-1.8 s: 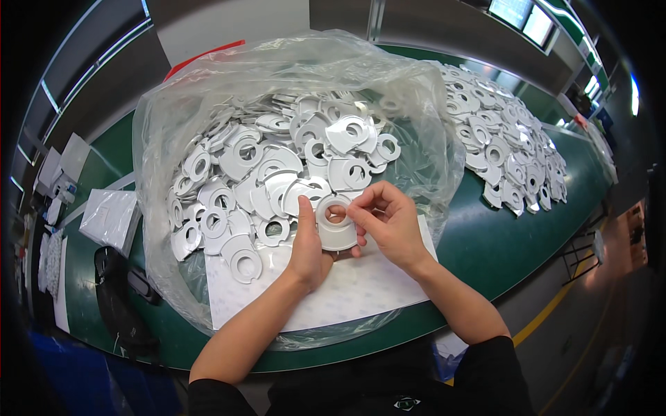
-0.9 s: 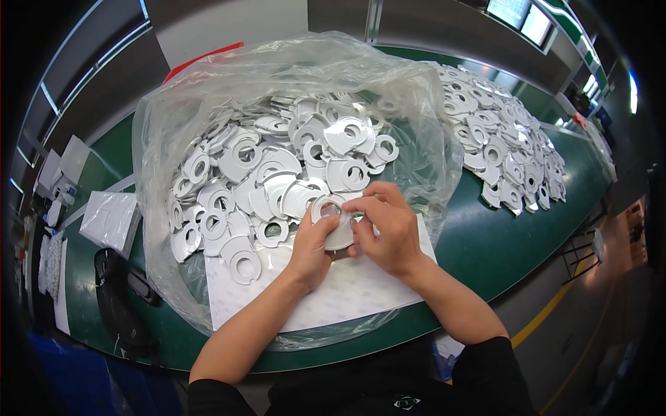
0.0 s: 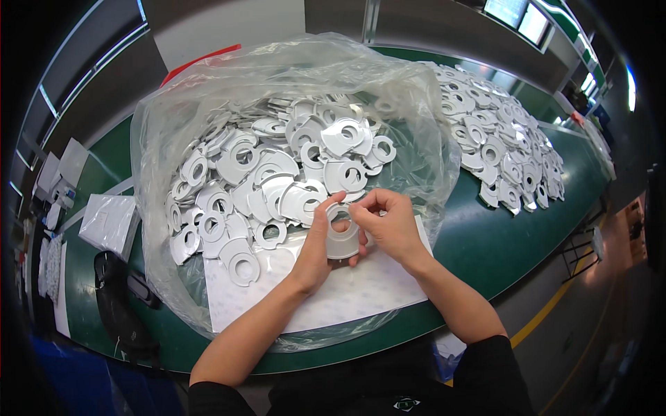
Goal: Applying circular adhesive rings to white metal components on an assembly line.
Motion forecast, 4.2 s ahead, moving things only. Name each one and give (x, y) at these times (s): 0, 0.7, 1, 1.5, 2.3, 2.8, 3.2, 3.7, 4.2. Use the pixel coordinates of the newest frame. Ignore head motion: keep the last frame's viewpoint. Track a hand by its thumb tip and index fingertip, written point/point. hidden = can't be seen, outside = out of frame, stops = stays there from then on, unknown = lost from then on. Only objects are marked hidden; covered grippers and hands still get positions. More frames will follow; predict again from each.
white metal plate with round hole: (341, 230) (342, 231) (340, 231) (388, 157) hidden hidden hidden hidden hidden
white metal plate with round hole: (304, 200) (304, 200) (304, 200) (304, 200) (307, 189) (315, 209) (322, 209) (331, 216) (331, 217)
left hand: (317, 205)/(345, 197) (304, 199)/(346, 197) (305, 196)/(348, 200) (332, 199)/(343, 183) (307, 203)/(297, 152) (287, 189)/(329, 183) (294, 191)/(337, 188) (300, 194)/(344, 201) (302, 194)/(339, 205)
right hand: (352, 209)/(358, 217) (347, 230)/(371, 219) (358, 217)/(365, 217) (425, 159)/(420, 160) (329, 295)/(320, 270) (344, 289)/(338, 272) (344, 286)/(344, 276) (347, 207)/(355, 203) (345, 208)/(355, 204)

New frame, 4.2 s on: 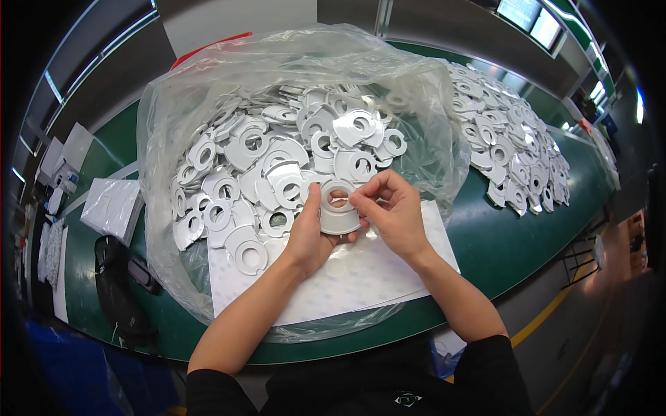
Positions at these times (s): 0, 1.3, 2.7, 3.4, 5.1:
white metal plate with round hole: (339, 207) (334, 208) (353, 221) (345, 222) hidden
white metal plate with round hole: hidden (317, 189) (317, 189) (317, 189) (339, 205)
thin translucent adhesive ring: (338, 197) (332, 197) (354, 210) (347, 211) hidden
left hand: (311, 183)/(348, 196) (338, 202)/(344, 197) (318, 195)/(355, 183) (304, 181)/(356, 187) (311, 181)/(345, 195)
right hand: (354, 198)/(364, 195) (363, 210)/(357, 196) (348, 206)/(378, 213) (362, 204)/(370, 211) (352, 298)/(352, 290)

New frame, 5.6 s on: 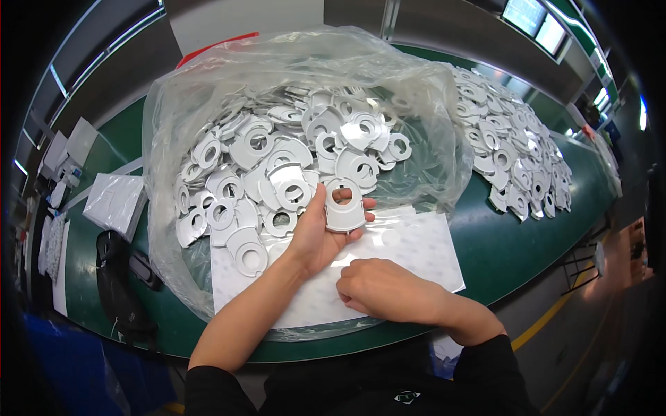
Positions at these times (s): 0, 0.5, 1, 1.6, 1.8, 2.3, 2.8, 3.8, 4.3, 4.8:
white metal plate with round hole: (344, 205) (347, 208) (344, 217) (347, 212) (346, 212) (345, 212) (345, 212) (345, 216) (355, 225) (358, 225)
thin translucent adhesive ring: hidden (354, 204) (374, 175) (347, 201) (346, 201) (346, 201) (345, 201) (343, 205) (356, 214) (361, 213)
left hand: (319, 185)/(353, 192) (319, 186)/(355, 197) (341, 194)/(355, 214) (319, 186)/(359, 205) (319, 186)/(361, 204) (320, 187)/(360, 206) (322, 187)/(361, 207) (348, 213)/(355, 210) (360, 219)/(368, 221) (326, 188)/(372, 221)
right hand: (353, 302)/(356, 296) (374, 215)/(374, 218) (394, 175)/(385, 179) (362, 200)/(361, 204) (362, 202)/(360, 205) (360, 203)/(360, 205) (358, 203)/(359, 205) (364, 203)/(365, 197) (366, 203)/(371, 208) (353, 219)/(386, 214)

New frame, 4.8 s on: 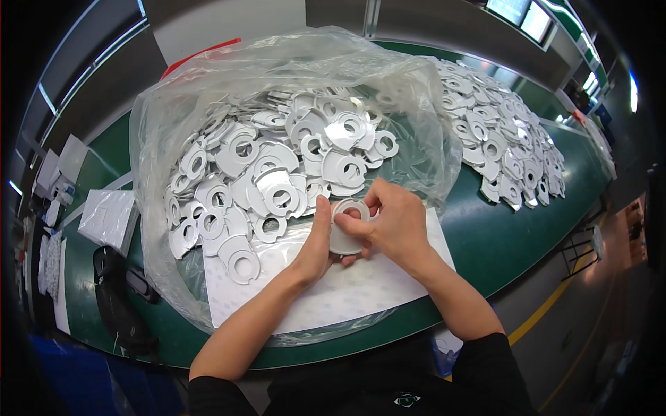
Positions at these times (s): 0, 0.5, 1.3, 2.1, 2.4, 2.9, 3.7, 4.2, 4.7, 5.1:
white metal plate with round hole: (277, 191) (277, 191) (277, 191) (273, 181) (277, 187) (307, 202) (331, 213) stops
left hand: (313, 191)/(362, 221) (311, 185)/(357, 216) (315, 186)/(362, 208) (281, 211)/(283, 212) (284, 207)/(280, 201) (281, 184)/(303, 190) (299, 187)/(350, 200) (300, 186)/(352, 200) (302, 186)/(349, 200) (314, 188)/(345, 205)
right hand: (343, 220)/(376, 213) (364, 210)/(371, 209) (365, 200)/(364, 208) (338, 255)/(339, 239) (342, 252)/(346, 236) (344, 253)/(342, 238) (349, 198)/(356, 190) (344, 200)/(354, 195) stops

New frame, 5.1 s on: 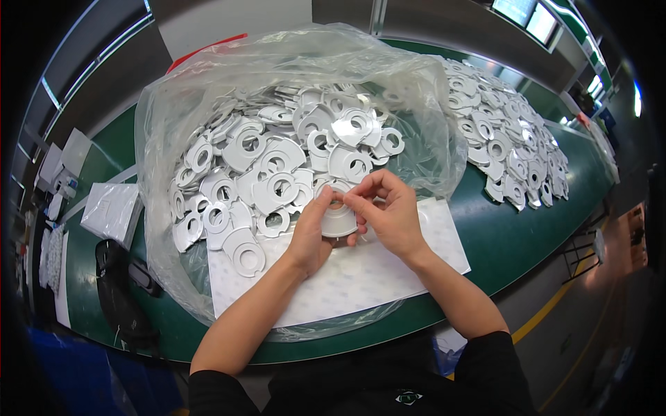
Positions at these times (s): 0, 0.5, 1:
left hand: (320, 183)/(351, 201) (336, 204)/(346, 196) (338, 202)/(344, 190)
right hand: (349, 198)/(358, 195) (364, 208)/(358, 193) (364, 194)/(361, 176)

